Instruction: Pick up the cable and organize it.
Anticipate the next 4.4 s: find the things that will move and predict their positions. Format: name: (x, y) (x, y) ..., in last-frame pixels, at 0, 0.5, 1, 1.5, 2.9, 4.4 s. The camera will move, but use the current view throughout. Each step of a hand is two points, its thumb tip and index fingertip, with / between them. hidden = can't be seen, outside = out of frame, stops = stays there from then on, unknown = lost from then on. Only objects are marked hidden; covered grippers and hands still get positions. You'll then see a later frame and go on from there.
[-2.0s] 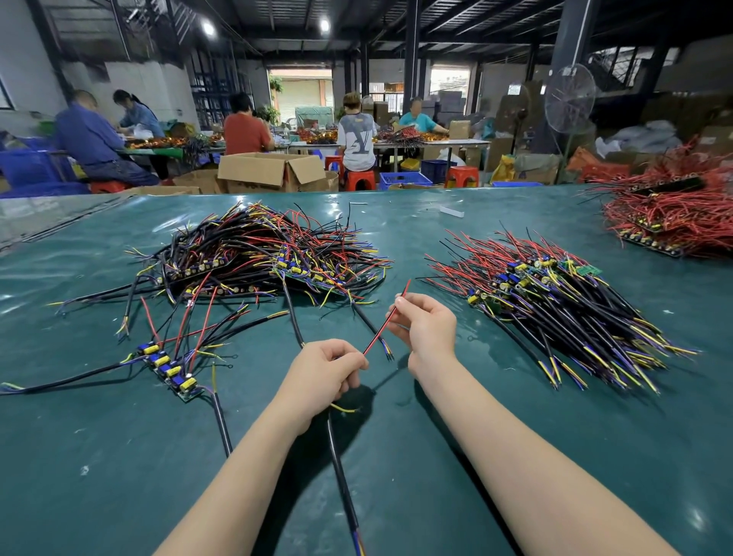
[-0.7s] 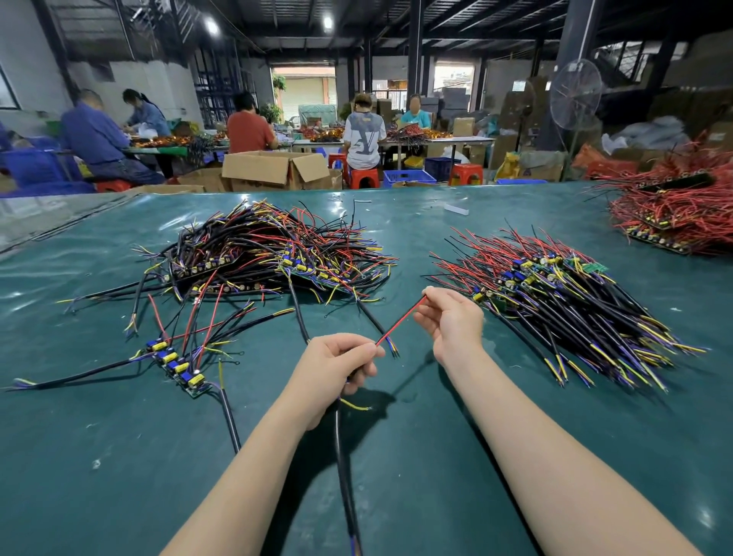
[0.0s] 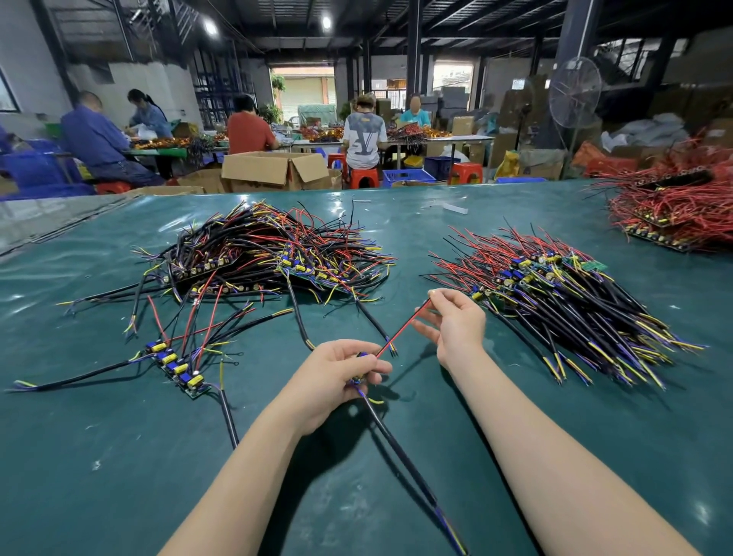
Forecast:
cable with small circuit board and red lead: (361, 369) (366, 369) (360, 373) (345, 366) (307, 321) (314, 298)
left hand: (373, 357)/(382, 352) (379, 363)/(386, 360) (370, 359)/(375, 360) (354, 348)/(361, 347) (311, 311)/(298, 307) (312, 311)/(312, 298)
right hand: (430, 291)/(429, 294) (428, 292)/(430, 290) (430, 291)/(428, 290) (364, 325)/(359, 324) (325, 356)/(326, 358) (331, 343)/(321, 348)

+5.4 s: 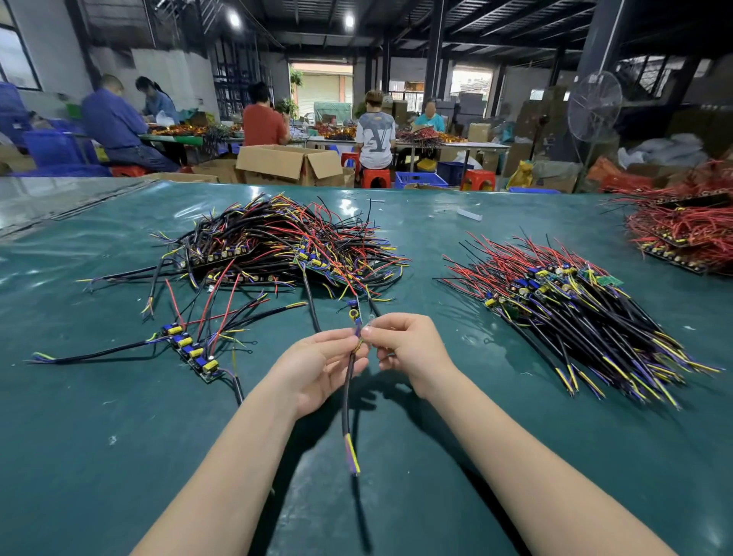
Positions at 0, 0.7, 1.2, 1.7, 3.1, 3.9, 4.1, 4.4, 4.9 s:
cable with small circuit board and red lead: (355, 312) (355, 315) (364, 319) (377, 305) (381, 313) (383, 315) (379, 319) (374, 319) (387, 309)
left hand: (358, 343)/(362, 334) (360, 351)/(363, 340) (359, 357)/(363, 349) (351, 331)/(362, 340) (349, 337)/(361, 328) (360, 332)/(368, 339) (362, 336)/(363, 346) (362, 325)/(376, 340) (371, 329)/(382, 334)
right hand: (358, 333)/(362, 336) (365, 336)/(368, 329) (362, 333)/(368, 338) (366, 321)/(359, 302) (371, 318)/(370, 309) (366, 315)/(377, 300) (364, 321)/(379, 304) (362, 313)/(369, 309) (367, 311)/(366, 326)

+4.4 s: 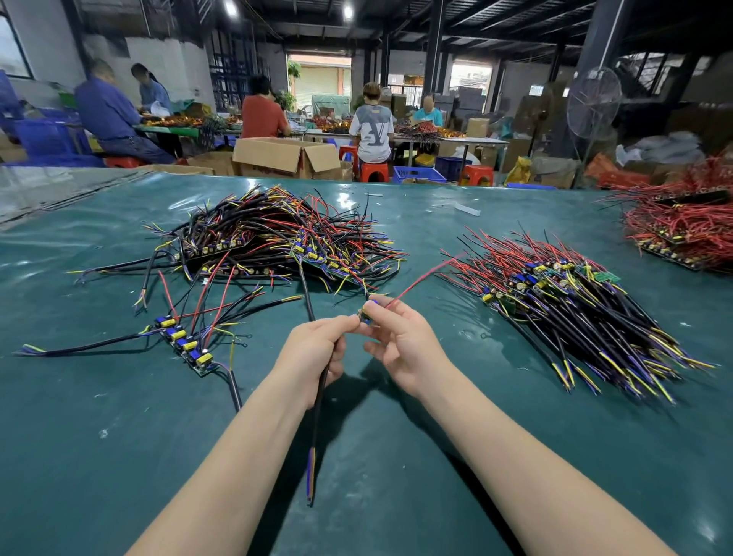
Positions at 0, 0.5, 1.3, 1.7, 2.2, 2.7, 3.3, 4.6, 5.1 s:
cable with small circuit board and red lead: (371, 312) (384, 302) (397, 278) (402, 275) (433, 275) (454, 280) (450, 269) (464, 283) (467, 273)
left hand: (359, 318)/(372, 333) (368, 322)/(379, 327) (378, 325)/(390, 325) (382, 330)/(392, 336) (379, 344)/(384, 354) (370, 353)/(371, 367) (358, 365)/(357, 378) (373, 390)/(364, 405) (380, 328)/(395, 358)
right hand: (358, 306)/(366, 302) (364, 303)/(362, 319) (378, 293)/(372, 303) (384, 288)/(379, 297) (412, 285)/(408, 292) (434, 282)/(431, 288) (433, 278)/(429, 285) (443, 286)/(441, 289) (448, 276)/(444, 280)

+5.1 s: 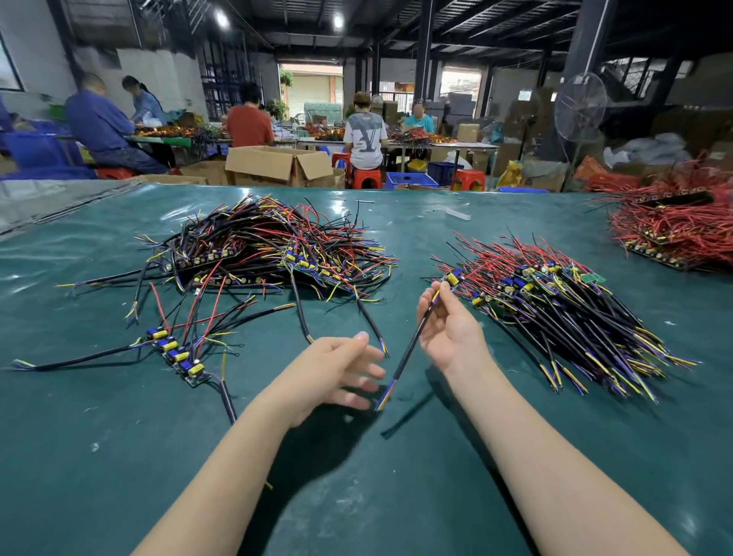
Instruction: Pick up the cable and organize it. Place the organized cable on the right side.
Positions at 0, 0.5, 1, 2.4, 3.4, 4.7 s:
cable with small circuit board and red lead: (454, 277) (452, 261) (344, 321) (309, 293) (363, 323) (334, 304)
left hand: (369, 334)/(385, 363) (393, 375)/(392, 398) (356, 322)/(362, 326) (321, 305)/(325, 308) (353, 338)/(362, 354) (337, 320)/(345, 321)
right hand: (436, 281)/(431, 285) (433, 270)/(429, 275) (355, 329)/(359, 347) (332, 327)/(327, 341) (360, 306)/(351, 322) (433, 287)/(430, 297)

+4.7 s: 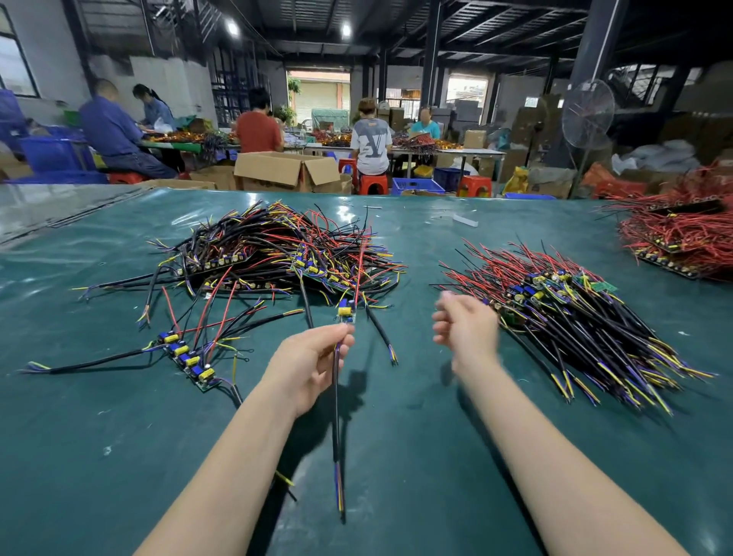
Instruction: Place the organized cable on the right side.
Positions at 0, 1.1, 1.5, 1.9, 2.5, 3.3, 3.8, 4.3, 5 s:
cable with small circuit board and red lead: (345, 311) (538, 288) hidden hidden hidden hidden hidden hidden hidden
strip of joined circuit boards with cables: (181, 351) (181, 351) (181, 351) (197, 344) (311, 361) (317, 334) (320, 335) (278, 330) (309, 356)
cable with small circuit board and red lead: (203, 373) (203, 373) (203, 373) (263, 372) (350, 371) (370, 330) (375, 339) (403, 327) (409, 327)
left hand: (347, 327)/(356, 328) (409, 351)/(410, 333) (376, 350)/(384, 347) (239, 362)/(232, 340) (343, 366)/(335, 342) (345, 321)/(348, 329) (352, 334)/(354, 325) (305, 308)/(312, 318) (378, 330)/(399, 346)
right hand: (443, 295)/(441, 305) (557, 266)/(554, 262) (497, 280)/(500, 258) (394, 341)/(384, 342) (360, 366)/(357, 360) (377, 324)/(374, 314) (370, 339)/(371, 336) (393, 320)/(399, 313) (385, 324)/(389, 319)

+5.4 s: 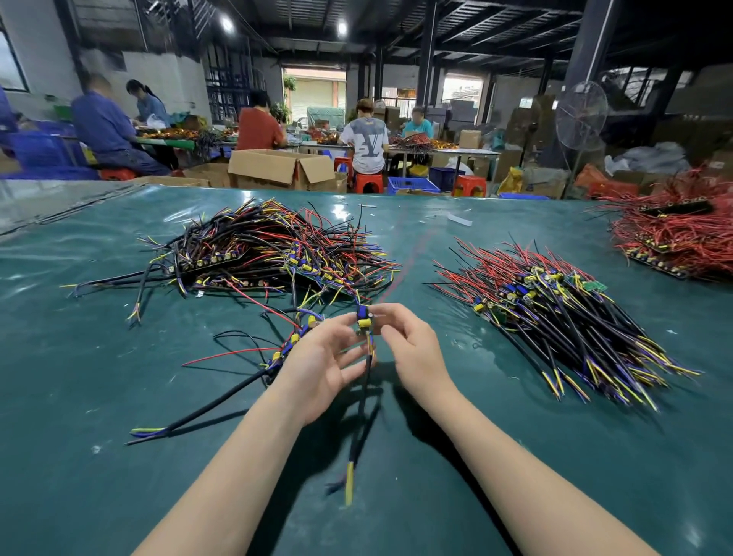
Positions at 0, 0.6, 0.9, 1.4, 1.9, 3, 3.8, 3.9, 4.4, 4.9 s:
strip of joined circuit boards with cables: (292, 340) (266, 358) (249, 365) stops
cable with small circuit board and red lead: (364, 318) (382, 336) (376, 340) (361, 358) (364, 362) (356, 360) (356, 368) stops
left hand: (355, 328)/(373, 314) (317, 332)/(336, 332) (317, 311)/(357, 331) (374, 351)/(383, 353) (374, 361)/(380, 361) (364, 346)/(357, 350) (363, 354)/(367, 356) (363, 352)/(367, 356) (371, 359)/(379, 364) (367, 350)/(382, 358)
right hand: (383, 330)/(362, 312) (384, 326)/(385, 322) (379, 329)/(383, 329) (366, 340)/(368, 339) (365, 344)/(371, 346) (367, 342)/(353, 345) (370, 334)/(372, 329) (370, 330)/(372, 327) (387, 324)/(393, 315) (397, 312)/(403, 302)

